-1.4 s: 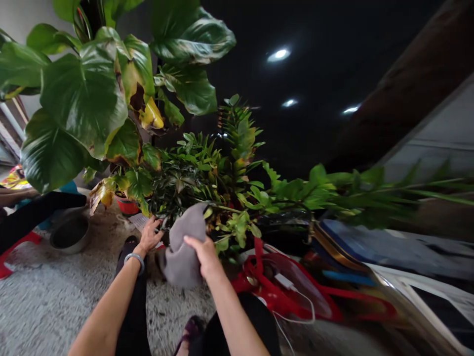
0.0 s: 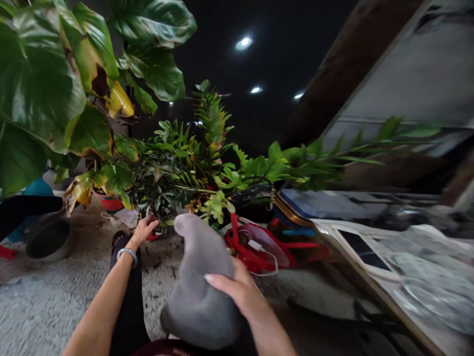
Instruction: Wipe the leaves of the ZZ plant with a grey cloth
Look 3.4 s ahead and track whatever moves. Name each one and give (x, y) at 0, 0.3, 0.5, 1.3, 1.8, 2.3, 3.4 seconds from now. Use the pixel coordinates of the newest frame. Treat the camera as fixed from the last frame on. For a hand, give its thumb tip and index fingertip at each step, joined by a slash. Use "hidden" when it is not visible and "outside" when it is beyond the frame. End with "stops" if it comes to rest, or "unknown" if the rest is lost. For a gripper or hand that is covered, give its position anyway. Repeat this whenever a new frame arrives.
grey cloth: (200, 287) (260, 254) (217, 277) (232, 233) (220, 246) (203, 268) (184, 287)
left hand: (157, 222)/(158, 217) (180, 237)/(178, 229) (184, 240)/(184, 235) (169, 231)/(169, 225) (167, 229)/(168, 224) (167, 229)/(167, 224) (161, 227)/(159, 223)
right hand: (207, 279)/(204, 266) (268, 249)/(270, 243) (215, 273)/(213, 261) (232, 233)/(237, 227) (221, 241)/(224, 233) (204, 254)/(204, 245) (180, 269)/(179, 262)

